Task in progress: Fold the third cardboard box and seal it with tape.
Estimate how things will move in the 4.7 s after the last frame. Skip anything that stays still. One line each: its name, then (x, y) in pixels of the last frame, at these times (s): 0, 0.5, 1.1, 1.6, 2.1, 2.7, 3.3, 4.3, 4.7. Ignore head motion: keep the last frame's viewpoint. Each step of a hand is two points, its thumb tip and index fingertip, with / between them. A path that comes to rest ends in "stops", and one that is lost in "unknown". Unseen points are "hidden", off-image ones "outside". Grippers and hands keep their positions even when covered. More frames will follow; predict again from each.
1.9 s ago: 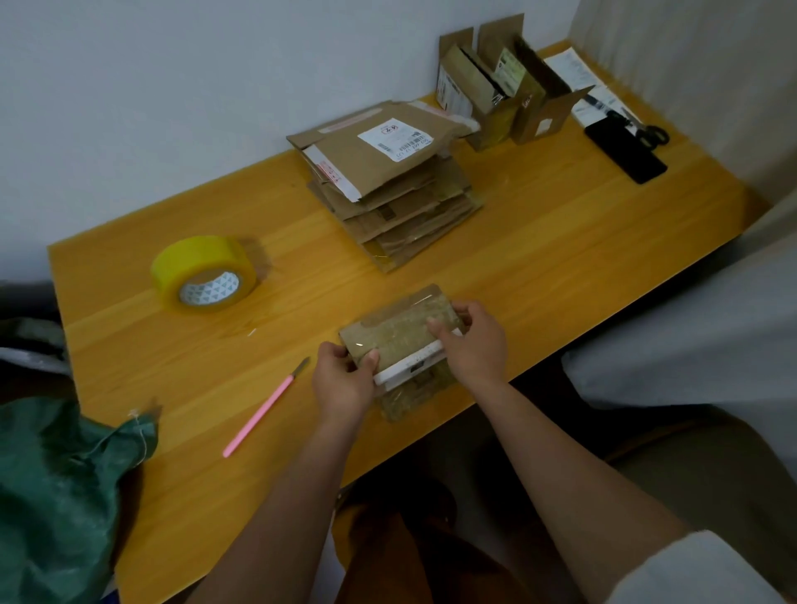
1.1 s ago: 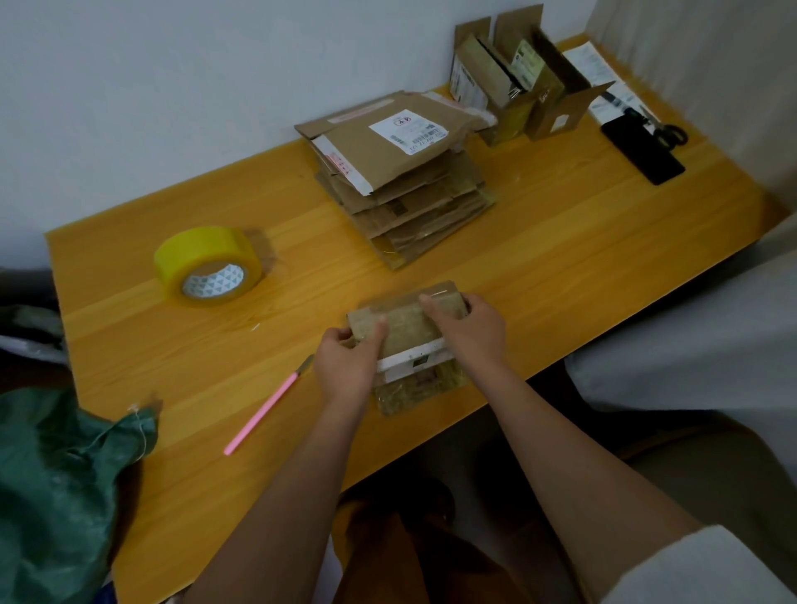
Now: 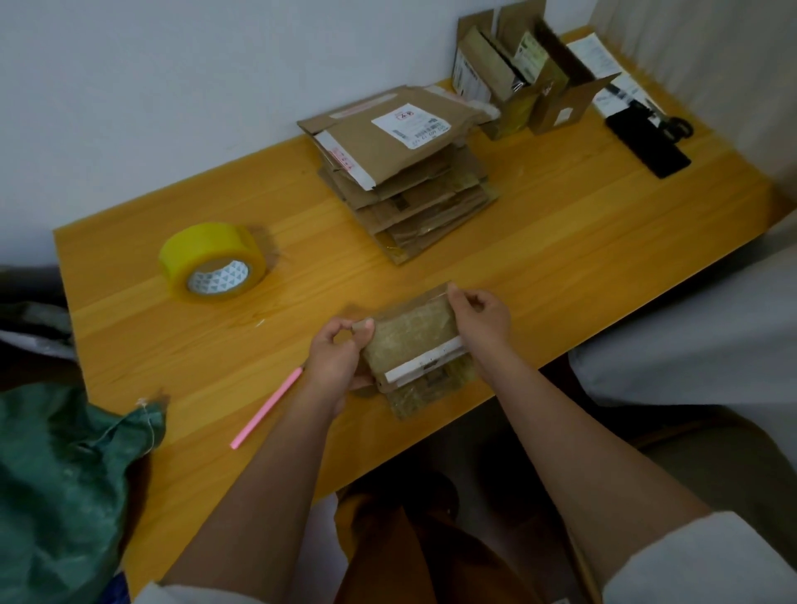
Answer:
small taped cardboard box with white strip: (416, 346) (408, 348) (393, 336) (366, 307) (368, 307) (364, 304) (360, 298) stops
yellow packing tape roll: (212, 260) (212, 260) (212, 260) (212, 260) (212, 260) (212, 260) (235, 254) (158, 300) (143, 316)
left hand: (371, 317)/(364, 328) (369, 340)/(363, 343) (356, 362)/(355, 377) (344, 343)/(342, 328) (362, 354)/(340, 322) (238, 309)/(242, 286) (234, 227)/(215, 224) (152, 283)/(145, 281) (133, 300)/(133, 295)
right hand: (452, 283)/(450, 297) (407, 300)/(433, 297) (420, 303)/(428, 268) (378, 322)/(372, 287) (375, 345)/(376, 286) (341, 291)/(351, 258) (279, 241)/(273, 233) (236, 297)/(249, 313) (225, 297)/(229, 298)

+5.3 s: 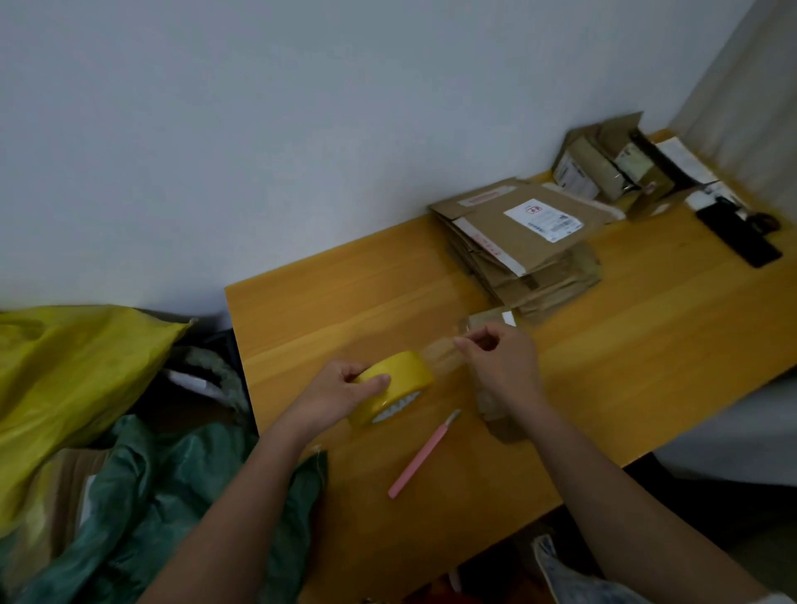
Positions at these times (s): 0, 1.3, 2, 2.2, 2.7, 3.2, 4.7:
small taped cardboard box with white strip: (496, 361) (496, 361) (496, 361) (496, 361) (496, 361) (496, 361) (517, 371)
yellow packing tape roll: (390, 387) (468, 439) (481, 437) (484, 442) (479, 451) (479, 449) (488, 445)
left hand: (392, 373)/(380, 399) (500, 453)/(491, 390) (517, 451)/(504, 388) (525, 453)/(513, 392) (527, 453)/(525, 378) (526, 453)/(522, 390) (537, 447)/(524, 387)
right hand: (455, 336)/(461, 345) (548, 396)/(556, 407) (563, 394)/(565, 399) (570, 394)/(573, 401) (569, 390)/(570, 398) (568, 388)/(569, 398) (556, 392)/(556, 378)

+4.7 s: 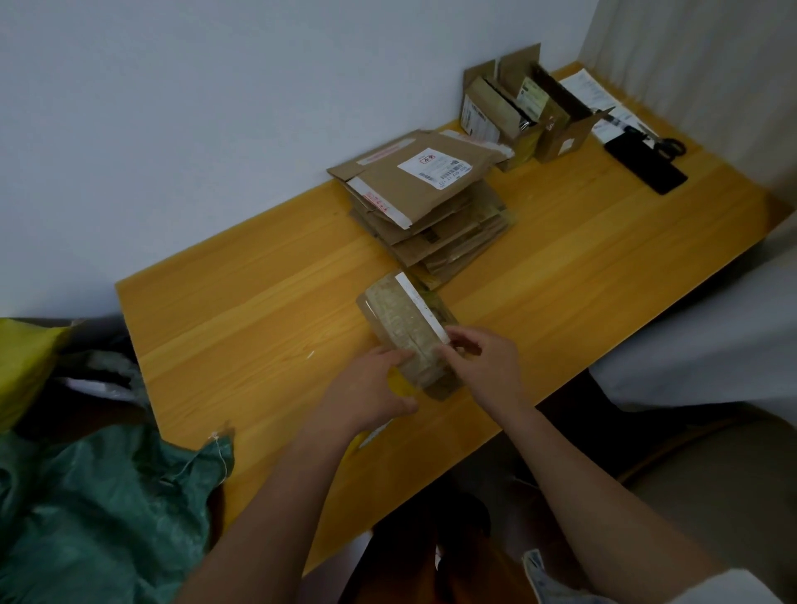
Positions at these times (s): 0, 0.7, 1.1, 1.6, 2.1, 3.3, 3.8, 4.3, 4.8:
yellow packing tape roll: (382, 406) (393, 381) (390, 381) (385, 398) (363, 417) (359, 424) (359, 441) (369, 448) (369, 448)
pink craft knife: hidden hidden hidden hidden hidden hidden hidden (349, 407) (333, 418)
left hand: (420, 400)/(411, 343) (426, 385)/(400, 351) (428, 392)/(386, 356) (397, 367)/(379, 368) (390, 387)/(380, 383) (376, 374)/(374, 378) (379, 382)/(374, 387) (376, 407)/(368, 406) (329, 416)/(334, 419)
right hand: (439, 343)/(443, 329) (449, 342)/(452, 329) (453, 340)/(451, 333) (430, 343)/(445, 332) (432, 346)/(430, 344) (399, 360)/(423, 339) (401, 364)/(423, 339) (441, 357)/(427, 356) (428, 371)/(407, 362)

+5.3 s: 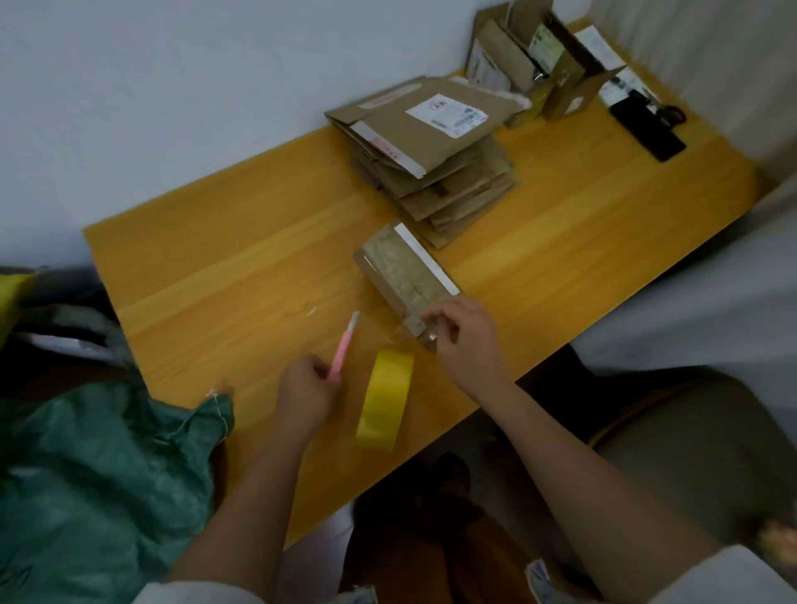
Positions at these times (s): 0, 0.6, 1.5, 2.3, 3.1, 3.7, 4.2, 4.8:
yellow packing tape roll: (386, 399) (386, 399) (363, 380) (358, 381) (347, 399) (346, 399) (309, 414) (265, 424)
pink craft knife: (340, 357) (425, 311) (456, 328) (463, 360) (441, 375) (430, 363) (400, 378) (311, 400)
left hand: (336, 373)/(331, 372) (381, 332)/(364, 335) (385, 331)/(386, 327) (380, 339)/(380, 341) (368, 349)/(367, 348) (369, 348)/(368, 348) (322, 358)/(325, 361) (276, 371)/(279, 380)
right hand: (442, 318)/(421, 318) (422, 301)/(408, 286) (435, 289)/(421, 290) (422, 328)/(423, 332) (411, 362)/(416, 369) (396, 352)/(403, 358) (376, 354)/(361, 359) (326, 379)/(320, 363)

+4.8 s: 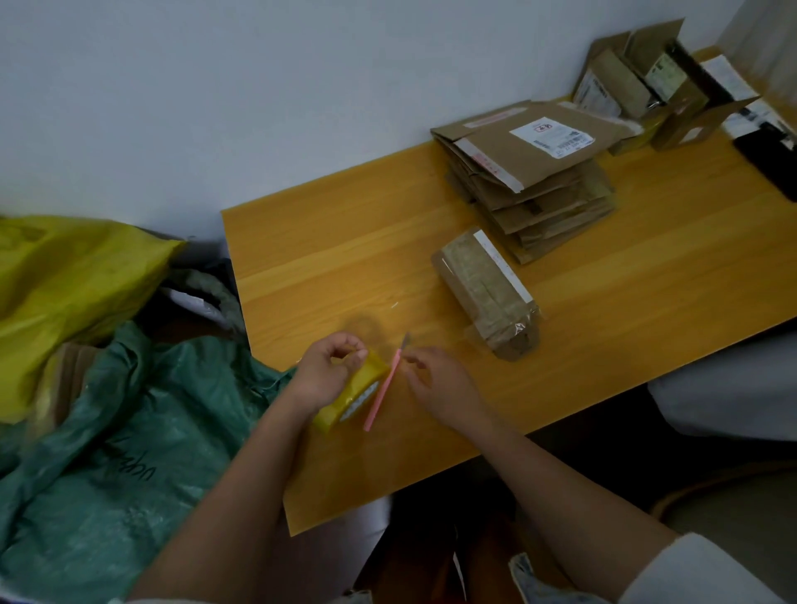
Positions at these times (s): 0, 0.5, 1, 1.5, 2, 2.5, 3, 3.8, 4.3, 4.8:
small taped cardboard box with white strip: (487, 293) (487, 293) (487, 293) (487, 293) (487, 293) (487, 293) (487, 293) (478, 289) (502, 305) (502, 306)
yellow packing tape roll: (350, 392) (363, 375) (347, 328) (330, 297) (345, 285) (369, 286) stops
left hand: (363, 349)/(365, 357) (387, 385)/(362, 315) (308, 332)/(336, 292) (305, 304)/(311, 273) (336, 295)/(346, 241) (367, 294)/(384, 248) (375, 295)/(388, 250) (480, 311)/(477, 316) (501, 331)/(481, 318) (499, 328)/(485, 320)
right hand: (404, 365)/(399, 351) (398, 349)/(403, 358) (405, 340)/(403, 347) (385, 302)/(387, 315) (395, 296)/(397, 311) (408, 306)/(412, 320) (426, 334)/(431, 331) (525, 292)/(519, 274) (533, 310)/(526, 316) (517, 315)/(527, 322)

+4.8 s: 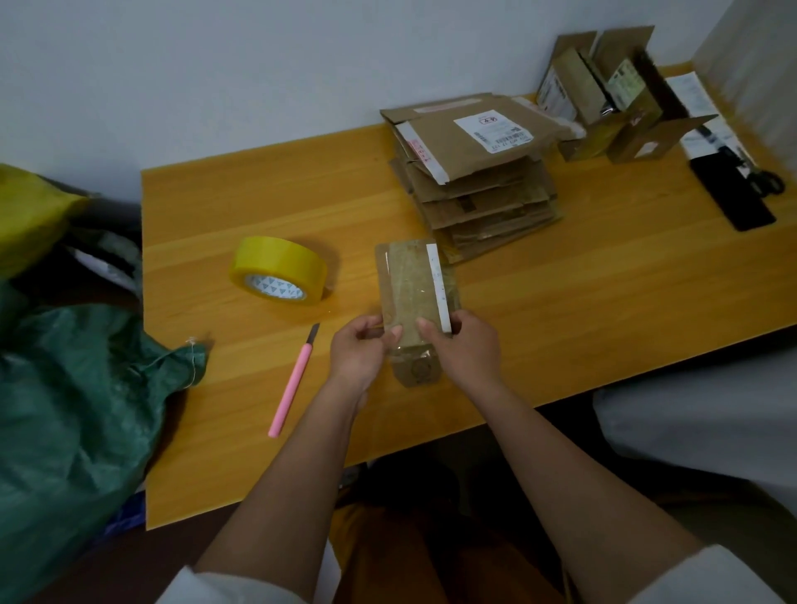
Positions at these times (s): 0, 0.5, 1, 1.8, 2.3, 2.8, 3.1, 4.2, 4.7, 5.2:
left hand: (401, 328)/(390, 318) (394, 331)/(383, 320) (391, 335)/(389, 331) (380, 358)/(362, 345) (382, 330)/(383, 325) (390, 332)/(391, 324) (407, 326)/(395, 328) (411, 351)/(393, 309) (387, 353)/(391, 309) (396, 347)/(377, 305)
right hand: (420, 316)/(433, 324) (429, 314)/(434, 329) (426, 314)/(432, 331) (428, 315)/(435, 325) (427, 316)/(434, 324) (443, 314)/(447, 343) (422, 322)/(431, 326) (425, 344)/(443, 291) (454, 343)/(447, 300) (448, 334)/(449, 318)

